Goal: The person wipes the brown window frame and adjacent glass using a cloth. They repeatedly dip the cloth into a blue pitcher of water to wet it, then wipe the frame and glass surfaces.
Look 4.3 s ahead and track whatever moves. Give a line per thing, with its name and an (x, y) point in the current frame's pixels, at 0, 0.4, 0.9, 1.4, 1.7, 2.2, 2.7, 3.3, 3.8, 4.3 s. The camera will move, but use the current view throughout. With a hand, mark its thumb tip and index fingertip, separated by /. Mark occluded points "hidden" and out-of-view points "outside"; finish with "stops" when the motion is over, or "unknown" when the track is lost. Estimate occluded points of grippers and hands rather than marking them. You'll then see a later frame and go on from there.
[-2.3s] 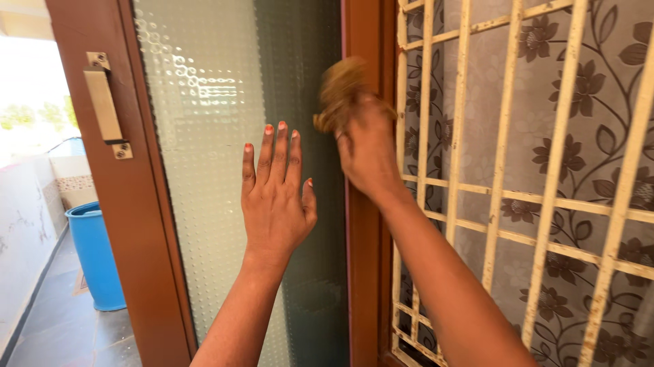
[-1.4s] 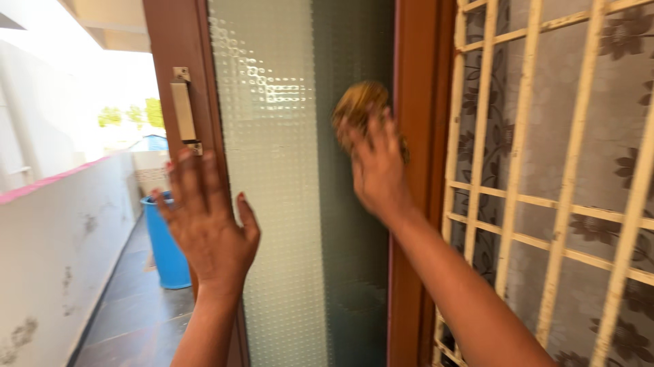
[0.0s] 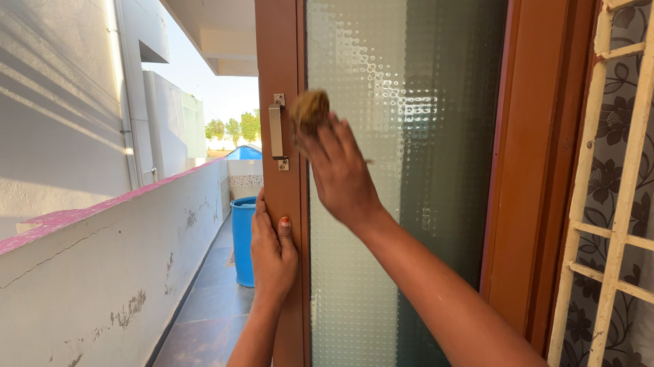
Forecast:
yellow-brown wiping cloth: (312, 114) (296, 100) (313, 180) (284, 209) (285, 193) (299, 271) (315, 331) (339, 288) (335, 258) outside
brown-framed glass window shutter: (388, 183) (384, 184) (384, 189) (391, 193) (393, 194) (394, 196) (403, 202) (404, 224) (414, 232) (411, 250)
left hand: (283, 217)/(260, 188) (278, 221)/(254, 193) (278, 223)/(255, 194) (274, 225)/(273, 203) (226, 234)/(280, 213) (223, 246)/(289, 232) (244, 271)/(297, 254) (268, 262)/(290, 249) (284, 324)/(303, 311) (285, 336)/(305, 333)
right hand: (316, 157)/(305, 130) (305, 148)/(294, 119) (312, 197)/(304, 194) (295, 223)/(276, 209) (297, 208)/(269, 182) (304, 266)/(284, 260) (316, 352)/(299, 345) (341, 299)/(320, 286) (339, 267)/(336, 238) (341, 366)/(345, 353)

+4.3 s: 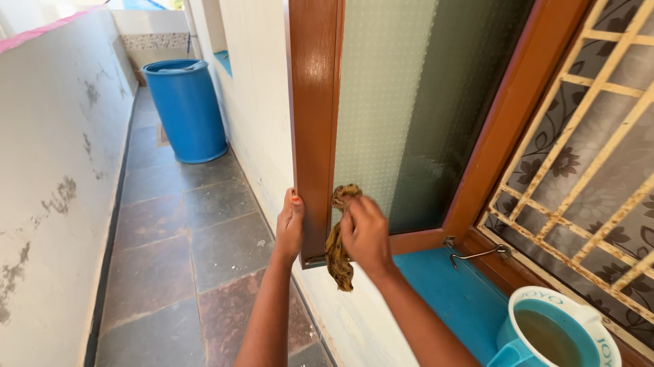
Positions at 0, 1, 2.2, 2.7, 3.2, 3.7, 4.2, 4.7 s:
yellow-brown wiping cloth: (341, 229) (359, 208) (387, 260) (416, 250) (419, 253) (400, 259) (337, 285) (410, 272)
brown-framed glass window shutter: (411, 102) (417, 108) (409, 108) (403, 110) (400, 116) (399, 119) (401, 125) (403, 130)
left hand: (295, 194)/(308, 192) (298, 217)/(308, 212) (294, 224)/(298, 218) (300, 240)/(300, 229) stops
right hand: (351, 210)/(351, 200) (358, 212)/(369, 196) (400, 264)/(397, 239) (422, 256)/(436, 232) (425, 262)/(440, 232) (414, 262)/(423, 235) (344, 283)/(364, 269) (424, 256)/(428, 250)

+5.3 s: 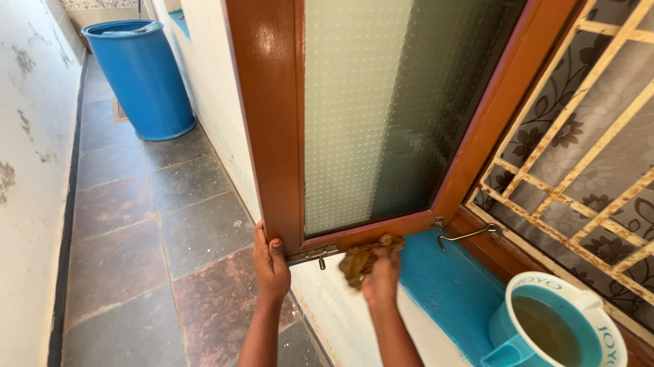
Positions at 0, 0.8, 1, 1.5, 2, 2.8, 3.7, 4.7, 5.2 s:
yellow-brown wiping cloth: (366, 259) (346, 238) (329, 242) (332, 247) (326, 262) (319, 264) (291, 261) (292, 260) (311, 259)
brown-framed glass window shutter: (386, 107) (387, 98) (388, 99) (384, 95) (389, 96) (395, 93) (394, 95) (389, 95) (395, 97)
left hand: (274, 238)/(273, 217) (270, 235)/(277, 216) (269, 236)/(275, 217) (266, 238)/(273, 217) (269, 237)/(276, 217) (271, 237)/(286, 226) stops
right hand: (375, 249)/(382, 238) (338, 255)/(343, 245) (326, 259)/(329, 236) (345, 249)/(321, 233) (332, 254)/(323, 237) (321, 288)/(320, 267) (307, 268)/(290, 259) (308, 275)/(292, 264) (333, 267)/(314, 266)

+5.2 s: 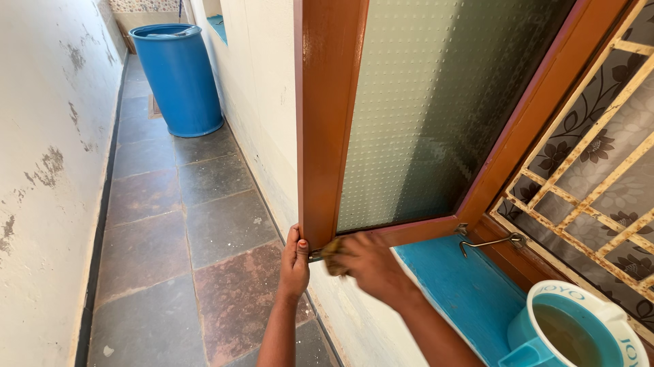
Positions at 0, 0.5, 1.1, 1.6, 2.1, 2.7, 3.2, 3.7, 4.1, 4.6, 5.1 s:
yellow-brown wiping cloth: (337, 256) (346, 255) (365, 275) (315, 289) (354, 268) (348, 295) (384, 316) outside outside outside outside
brown-framed glass window shutter: (426, 107) (427, 103) (420, 104) (418, 113) (435, 137) (434, 142) (478, 164) (561, 193) (621, 186) (640, 172) outside
blue pitcher with white rim: (575, 330) (575, 330) (575, 330) (575, 330) (575, 330) (575, 330) (575, 330) (575, 330) (590, 336) outside outside
left hand: (301, 237)/(311, 224) (302, 236)/(312, 223) (300, 238)/(308, 222) (305, 239)/(312, 229) (318, 258)/(321, 245) (326, 273)/(336, 262) (347, 294)/(369, 304) (444, 360)/(427, 283) outside/(504, 299) outside/(543, 346) outside
right hand: (358, 265)/(339, 263) (362, 268)/(349, 253) (371, 264)/(397, 249) (316, 295)/(312, 283) (337, 287)/(345, 268) (333, 309)/(335, 295) (359, 331)/(369, 318) outside (552, 362)/(572, 335) outside outside

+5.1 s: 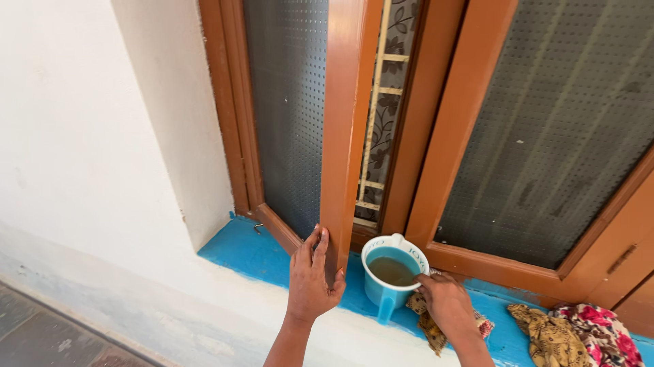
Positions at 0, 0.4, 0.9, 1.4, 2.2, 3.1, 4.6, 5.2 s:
yellow-brown wiping cloth: (429, 322) (446, 323) (440, 311) (336, 315) (288, 277) (283, 254) (335, 246) (335, 246)
brown-framed glass window shutter: (301, 127) (299, 124) (291, 120) (258, 132) (201, 137) (198, 149) (189, 145) (189, 145)
blue pitcher with white rim: (392, 273) (400, 284) (397, 281) (406, 262) stops
metal window stay hook: (251, 209) (251, 209) (251, 209) (251, 209) (251, 209) (277, 207) stops
left hand: (338, 271)/(323, 229) (341, 268)/(326, 230) (339, 256)/(315, 221) (287, 270)/(261, 231) (221, 283)/(200, 242) (212, 278)/(190, 244) (279, 245)/(270, 232) (282, 230)/(259, 221)
right hand: (421, 289)/(417, 279) (438, 293)/(427, 281) (425, 276)/(419, 264) (323, 281)/(320, 277) (283, 251)/(284, 249) (287, 218)/(292, 217) (281, 242)/(278, 230) (290, 247)/(286, 231)

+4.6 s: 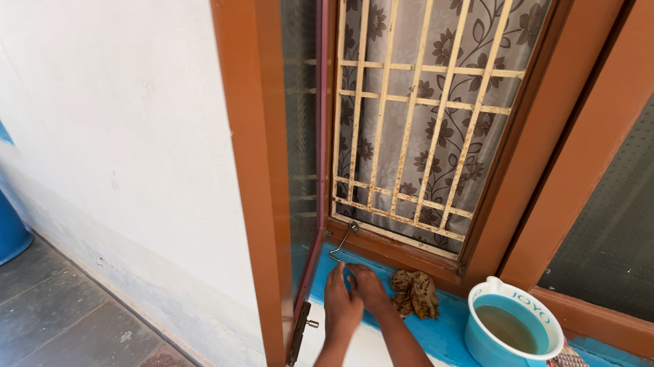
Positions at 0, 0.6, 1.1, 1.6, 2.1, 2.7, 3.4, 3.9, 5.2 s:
yellow-brown wiping cloth: (414, 294) (414, 294) (414, 294) (414, 294) (414, 294) (408, 305) (396, 310) (420, 342) (495, 359)
brown-framed glass window shutter: (281, 173) (281, 173) (281, 173) (281, 173) (281, 173) (281, 173) (281, 173) (337, 160) (420, 136)
blue pitcher with white rim: (511, 328) (511, 328) (511, 328) (511, 328) (511, 328) (511, 328) (511, 328) (511, 328) (534, 353)
metal window stay hook: (342, 242) (342, 242) (359, 236) (360, 225) (376, 233) (376, 231) (376, 231) (376, 231) hidden
left hand: (351, 285)/(340, 267) (350, 263)/(323, 250) (360, 254)/(357, 232) (344, 248)/(336, 233) (340, 249)/(335, 242) (358, 266)/(349, 251) (353, 319)/(371, 304) (346, 308)/(316, 267) (455, 318)/(459, 257)
right hand: (350, 279)/(346, 264) (358, 286)/(355, 266) (364, 248)/(367, 231) (352, 230)/(355, 237) (395, 235)/(399, 235) (393, 272)/(394, 260) (397, 304)/(396, 291) (420, 329)/(421, 315) (486, 329)/(497, 333)

